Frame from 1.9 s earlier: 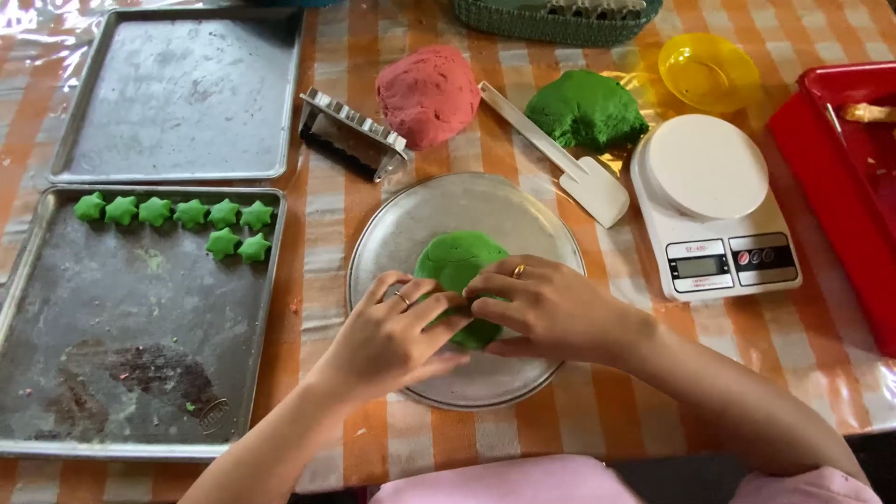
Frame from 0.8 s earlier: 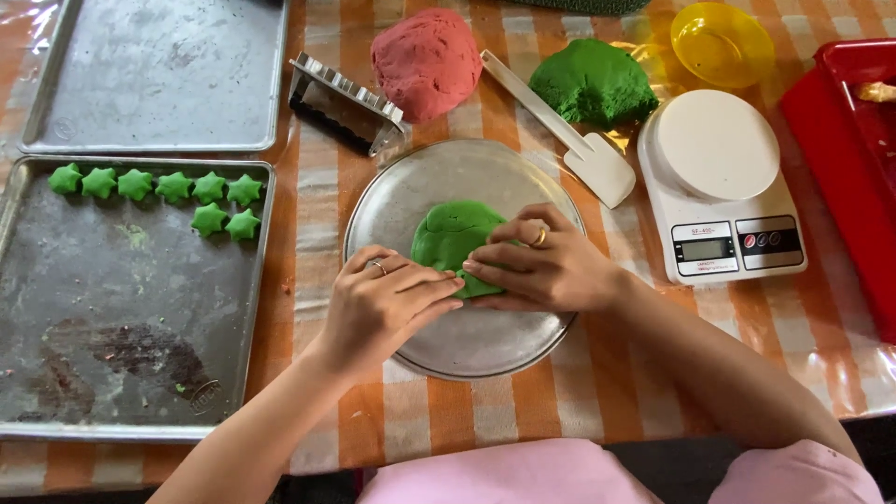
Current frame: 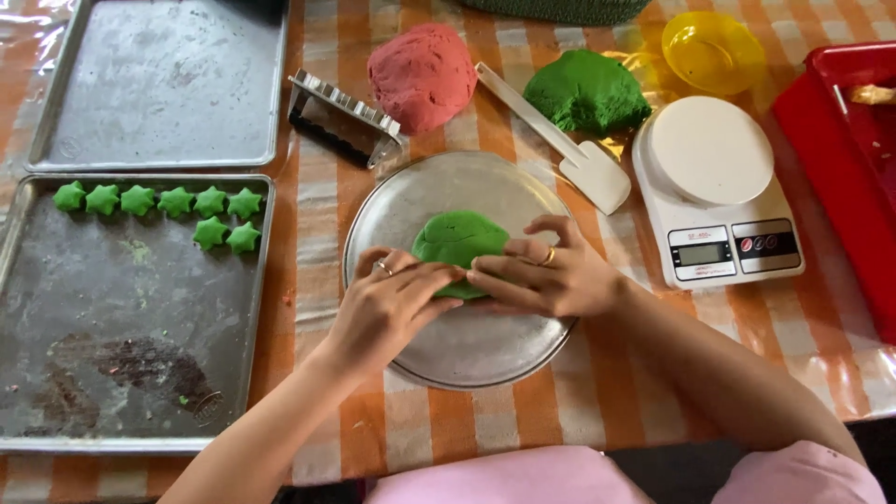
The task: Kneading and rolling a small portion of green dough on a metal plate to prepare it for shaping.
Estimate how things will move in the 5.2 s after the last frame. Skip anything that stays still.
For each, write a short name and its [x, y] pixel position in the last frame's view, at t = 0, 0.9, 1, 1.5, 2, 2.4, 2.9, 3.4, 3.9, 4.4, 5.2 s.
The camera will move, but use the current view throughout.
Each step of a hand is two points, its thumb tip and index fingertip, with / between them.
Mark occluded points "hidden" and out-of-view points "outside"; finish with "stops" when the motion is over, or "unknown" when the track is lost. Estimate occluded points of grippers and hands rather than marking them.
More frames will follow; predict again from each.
small green dough portion: [461, 255] [460, 248] [460, 246] [457, 264] [460, 262] [460, 254] [465, 253] [453, 252] [458, 237] [471, 311] [464, 282]
left hand: [455, 293]/[458, 271] [460, 283]/[457, 262] [458, 282]/[458, 268] [455, 295]/[460, 275] [460, 297]/[460, 261] [456, 291]/[464, 257] [455, 276]/[458, 243] [451, 274]/[444, 220] [435, 255]/[448, 228] [474, 372]/[482, 301] [465, 305]/[463, 249]
right hand: [484, 304]/[475, 280] [470, 283]/[478, 267] [466, 283]/[477, 261] [468, 299]/[471, 274] [465, 302]/[466, 258] [464, 278]/[468, 252] [464, 277]/[472, 240] [462, 276]/[463, 243] [465, 273]/[463, 210] [485, 260]/[471, 262] [471, 300]/[464, 254]

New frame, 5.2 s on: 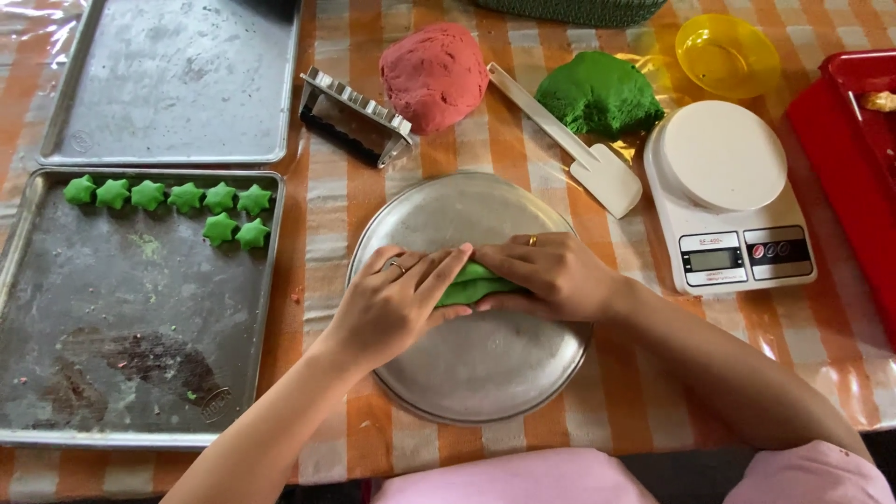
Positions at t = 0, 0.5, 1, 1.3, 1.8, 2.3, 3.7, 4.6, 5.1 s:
small green dough portion: [470, 283] [471, 267] [465, 263] [470, 264] [476, 263] [485, 312] [455, 262] stops
left hand: [470, 305]/[470, 249] [463, 278]/[469, 252] [455, 272]/[468, 252] [453, 285]/[456, 245] [448, 282]/[455, 248] [473, 390]/[481, 277] [464, 316]/[459, 310] [459, 293]/[416, 265] [455, 297]/[429, 289]
right hand: [478, 300]/[471, 255] [475, 282]/[469, 249] [474, 280]/[462, 265] [492, 282]/[488, 250] [491, 289]/[493, 234] [508, 328]/[492, 274] [474, 313]/[472, 309] [472, 293]/[473, 222] [468, 296]/[471, 230]

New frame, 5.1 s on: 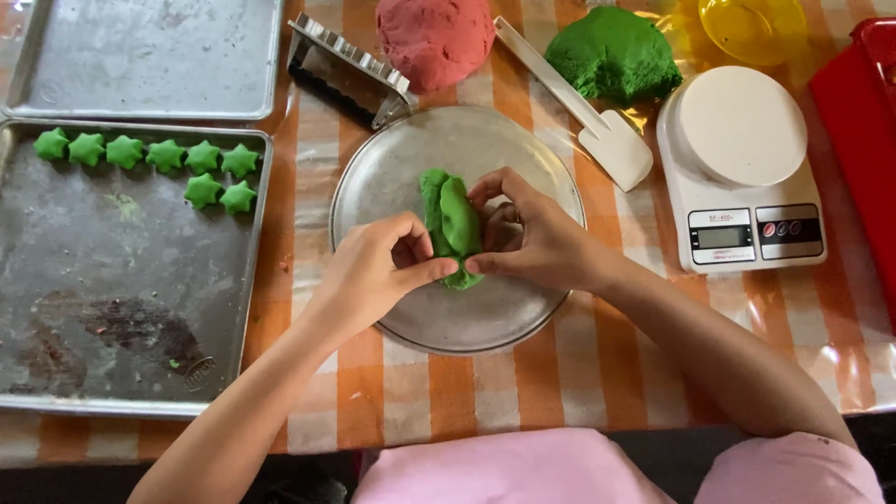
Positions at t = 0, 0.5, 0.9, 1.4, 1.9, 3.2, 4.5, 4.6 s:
small green dough portion: [451, 227] [452, 226] [448, 231] [463, 294] [462, 285] [460, 273] [466, 231] [466, 230]
left hand: [453, 270]/[426, 261] [444, 256]/[419, 256] [450, 244]/[440, 208] [451, 264]/[449, 235] [443, 238]/[442, 231] [430, 251]/[440, 252] [468, 281]/[473, 239] [472, 266]/[472, 231]
right hand: [466, 269]/[471, 200] [450, 277]/[461, 174] [465, 237]/[464, 195] [462, 267]/[456, 230] [465, 239]/[463, 229] [460, 345]/[453, 303] [463, 272]/[476, 236] [469, 268]/[476, 232]

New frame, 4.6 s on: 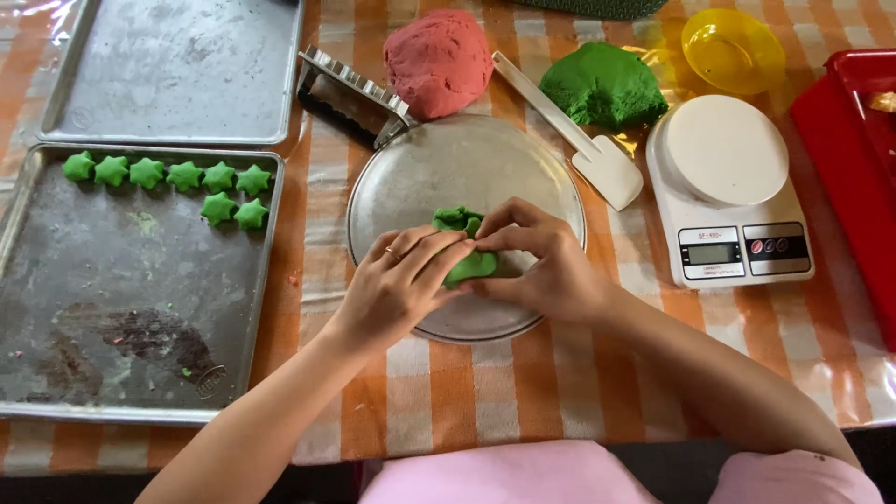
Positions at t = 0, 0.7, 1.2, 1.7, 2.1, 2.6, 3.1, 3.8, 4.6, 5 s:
small green dough portion: [465, 246] [459, 242] [460, 238] [469, 222] [468, 229] [459, 271] [456, 252] [449, 265] [454, 252] [456, 268]
left hand: [471, 280]/[470, 247] [464, 276]/[458, 227] [469, 268]/[462, 217] [457, 247]/[464, 201] [458, 253]/[460, 195] [466, 293]/[463, 230] [464, 275]/[460, 223] [452, 251]/[450, 248] [460, 283]/[454, 219] [463, 295]/[459, 226]
right hand: [468, 282]/[474, 247] [473, 268]/[477, 236] [466, 266]/[468, 235] [475, 232]/[469, 189] [467, 257]/[467, 192] [493, 270]/[485, 233] [459, 271]/[457, 218] [457, 253]/[455, 243] [471, 289]/[462, 220] [463, 292]/[457, 231]

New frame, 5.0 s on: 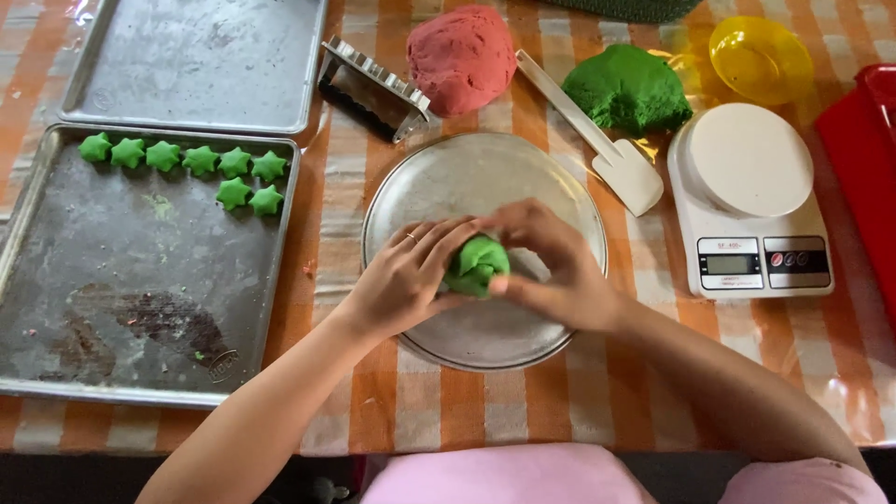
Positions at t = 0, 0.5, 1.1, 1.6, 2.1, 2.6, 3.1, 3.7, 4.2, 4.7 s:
small green dough portion: [475, 266] [484, 286] [484, 273] [478, 272] [475, 266] [476, 275] [478, 281] [473, 262] [465, 266] [460, 269]
left hand: [479, 293]/[480, 224] [470, 270]/[496, 249] [503, 310]/[492, 238] [494, 303]/[478, 235] [481, 294]/[482, 236] [485, 276]/[479, 255] [481, 261]/[489, 257] [491, 303]/[456, 218] [488, 289]/[470, 248] [491, 302]/[457, 241]
right hand: [482, 290]/[478, 229] [489, 296]/[474, 228] [519, 274]/[486, 219] [480, 308]/[481, 228] [484, 287]/[485, 236] [487, 280]/[487, 241] [491, 267]/[491, 246] [481, 290]/[493, 236] [485, 278]/[486, 245] [479, 271]/[482, 261]

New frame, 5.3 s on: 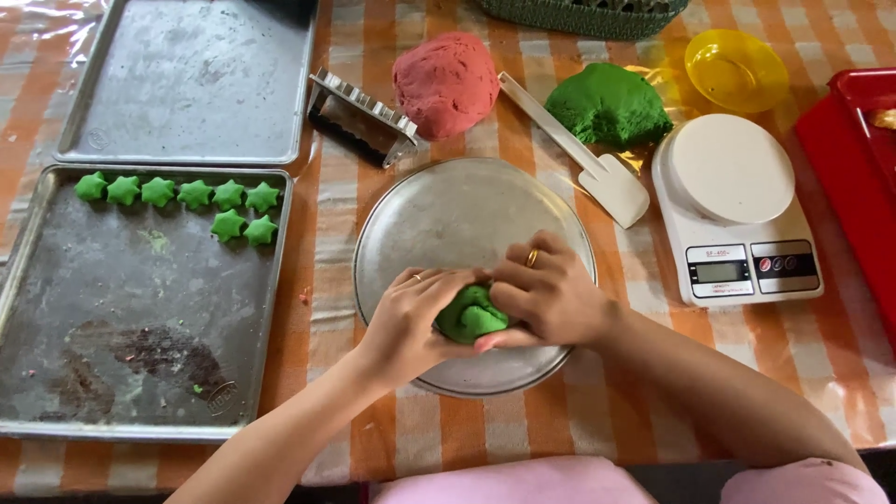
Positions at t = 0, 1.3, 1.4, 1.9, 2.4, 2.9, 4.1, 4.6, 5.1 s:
small green dough portion: [470, 315] [463, 296] [468, 295] [469, 296] [470, 303] [482, 303] [483, 338] [482, 339] [476, 340]
left hand: [499, 340]/[485, 277] [498, 317]/[479, 271] [498, 321]/[481, 270] [497, 321]/[479, 273] [484, 300]/[480, 284] [478, 303]/[479, 283] [474, 369]/[431, 331] [464, 383]/[432, 345] [487, 403]/[461, 311]
right hand: [475, 352]/[509, 305] [481, 306]/[477, 295] [482, 319]/[479, 292] [472, 313]/[485, 301] [486, 298]/[482, 285] [487, 307]/[514, 296] [537, 328]/[536, 315] [481, 374]/[520, 330] [478, 349]/[503, 333]

